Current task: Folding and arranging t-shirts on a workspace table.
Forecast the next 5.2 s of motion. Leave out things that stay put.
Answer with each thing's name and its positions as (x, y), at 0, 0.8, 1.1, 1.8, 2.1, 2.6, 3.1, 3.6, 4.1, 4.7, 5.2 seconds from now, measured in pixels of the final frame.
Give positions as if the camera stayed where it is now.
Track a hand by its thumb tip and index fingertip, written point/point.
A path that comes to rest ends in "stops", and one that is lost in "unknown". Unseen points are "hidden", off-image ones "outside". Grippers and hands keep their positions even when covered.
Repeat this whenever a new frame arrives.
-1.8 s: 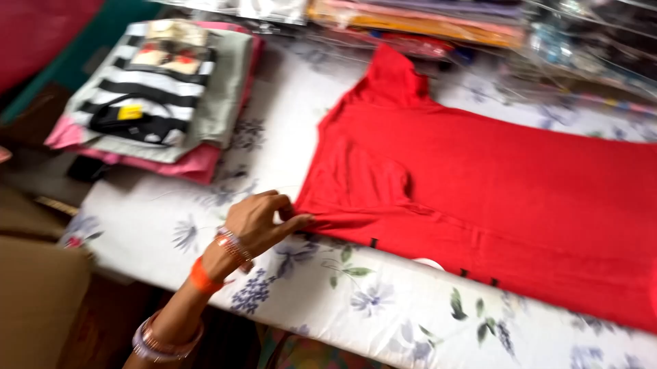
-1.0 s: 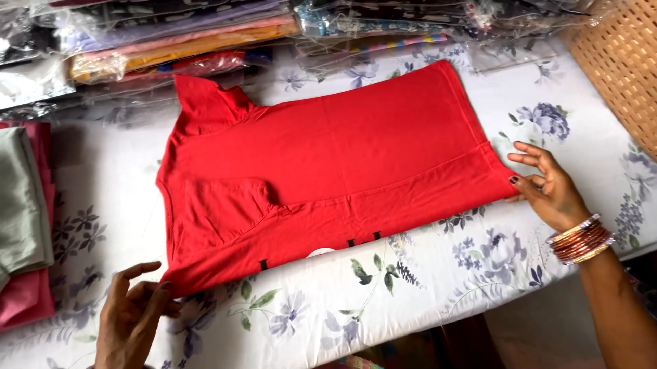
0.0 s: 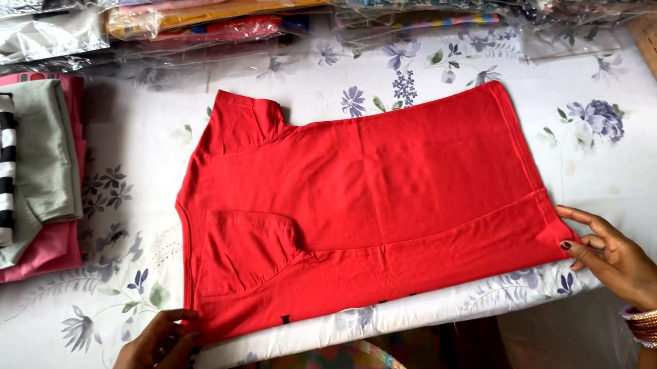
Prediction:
red printed t-shirt: (368, 213) (364, 210) (363, 210) (359, 208) (363, 210) (356, 215) (341, 220) (338, 225) (331, 217) (333, 214) (329, 222)
left hand: (190, 333)/(189, 315) (265, 246)/(260, 230) (258, 249)/(258, 232) (275, 301)/(256, 254) (277, 296)/(257, 247) (318, 360)/(307, 296) (167, 328)/(130, 297) (168, 360)/(177, 340) (181, 333)/(203, 318) (166, 321)/(188, 293) (145, 307)/(174, 277)
right hand: (568, 244)/(565, 209) (519, 221)/(511, 203) (517, 216)/(511, 204) (493, 216)/(494, 205) (493, 223)/(493, 197) (494, 260)/(484, 221) unknown

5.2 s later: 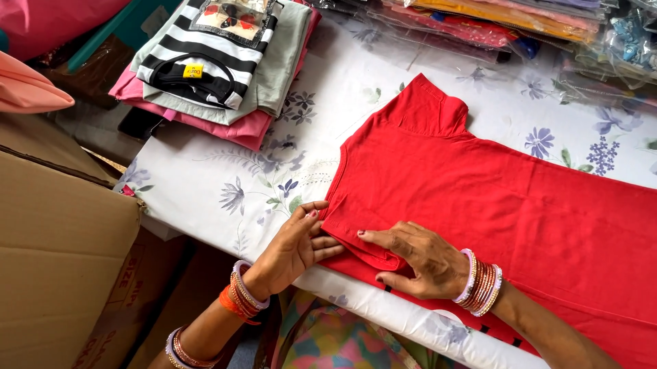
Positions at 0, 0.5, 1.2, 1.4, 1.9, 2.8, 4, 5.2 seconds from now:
red printed t-shirt: (505, 241) (497, 246) (492, 252) (501, 253) (512, 261) (498, 250) (499, 282) (488, 278)
left hand: (309, 213)/(329, 205) (373, 268)/(385, 221) (396, 303)/(415, 256) (397, 305)/(417, 252) (437, 309)/(471, 278) (425, 118)/(417, 65) (366, 196)/(381, 187) (355, 147)/(358, 128)
right hand: (382, 276)/(366, 230) (391, 299)/(384, 257) outside outside (556, 334)/(569, 284) outside outside outside

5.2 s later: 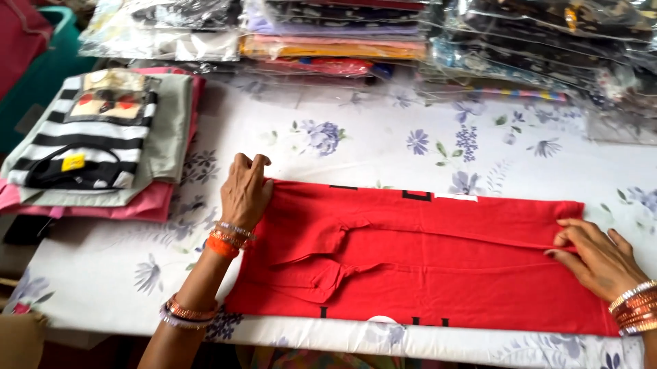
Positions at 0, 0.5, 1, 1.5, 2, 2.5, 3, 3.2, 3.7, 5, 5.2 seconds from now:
red printed t-shirt: (416, 258) (417, 254) (421, 254) (420, 254) (422, 257) (418, 262) (415, 257) (412, 257) (416, 259) (413, 244) (411, 244)
left hand: (271, 181)/(268, 164) (375, 219)/(388, 187) (300, 177)/(306, 151) (297, 172)/(297, 142) (280, 162)/(305, 170) (281, 165)/(305, 168) (295, 205)/(295, 170) (307, 199)/(298, 159) (326, 249)/(302, 186) (343, 248)/(342, 196) (339, 246)/(342, 193)
right hand: (555, 252)/(561, 240) (409, 244)/(414, 187) (563, 200)/(576, 172) (540, 198)/(546, 167) (355, 251)/(331, 241) (362, 204)/(356, 196) (355, 224)/(349, 199) (350, 227)/(344, 194) (340, 264)/(332, 214) (563, 219)/(590, 188) (563, 219)/(612, 190)

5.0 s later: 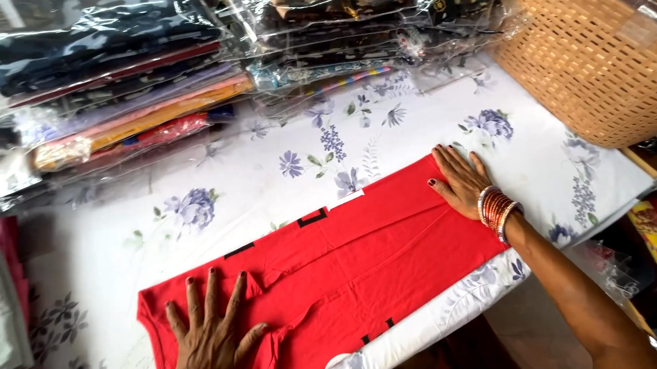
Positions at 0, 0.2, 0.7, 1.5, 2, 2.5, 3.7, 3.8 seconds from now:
red printed t-shirt: (334, 275) (331, 276) (331, 273) (341, 281) (354, 278) (338, 294) (246, 342) (242, 347)
left hand: (268, 325)/(239, 275) (264, 326)/(238, 272) (256, 316)/(231, 270) (304, 260)/(295, 231) (315, 262)/(300, 235) (230, 304)/(231, 260) outside outside
right hand: (432, 184)/(437, 149) (431, 186)/(450, 146) (448, 190)/(465, 189) (451, 185)/(441, 184) (480, 157)/(459, 157) (400, 174)/(386, 173) (148, 357)/(161, 307) (140, 368)/(147, 319)

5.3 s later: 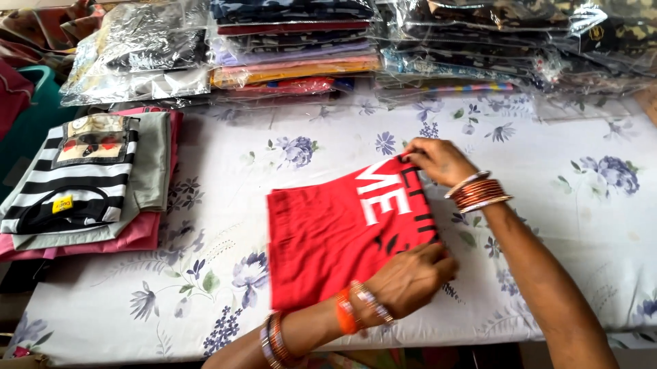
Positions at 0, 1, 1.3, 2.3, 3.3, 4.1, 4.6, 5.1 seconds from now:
red printed t-shirt: (351, 238) (391, 222) (397, 225) (403, 239) (386, 163) (378, 207) (372, 222) (369, 226)
left hand: (440, 276)/(446, 268) (379, 284)/(373, 225) (380, 287)/(377, 232) (342, 196)/(335, 174) (313, 142)/(313, 132) (315, 262)/(328, 242) (372, 262)/(369, 221) (344, 261)/(344, 235)
right hand: (410, 157)/(405, 156) (488, 276)/(486, 267) (494, 280)/(492, 268) (436, 196)/(445, 162) (455, 134)/(456, 110) (465, 243)/(457, 232) (410, 252)/(399, 214) (430, 248)/(422, 223)

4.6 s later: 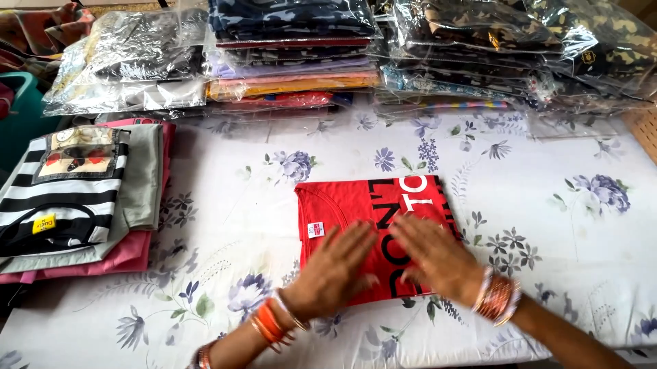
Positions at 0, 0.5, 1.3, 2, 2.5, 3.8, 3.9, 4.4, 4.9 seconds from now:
red printed t-shirt: (375, 238) (371, 242) (377, 244) (389, 239) (389, 239) (386, 244) (386, 241) stops
left hand: (374, 279)/(370, 236) (344, 277)/(343, 250) (327, 219)/(325, 192) (327, 214)/(326, 184) (387, 254)/(382, 204) (343, 210)/(335, 178) (343, 207)/(335, 176) (369, 226)/(356, 185) (374, 292)/(372, 243)
right hand: (411, 266)/(400, 227) (431, 261)/(422, 235) (355, 235)/(353, 228) outside (507, 300)/(485, 261) (417, 205)/(422, 170) (420, 205)/(424, 168) (409, 215)/(420, 173) (435, 255)/(434, 210)

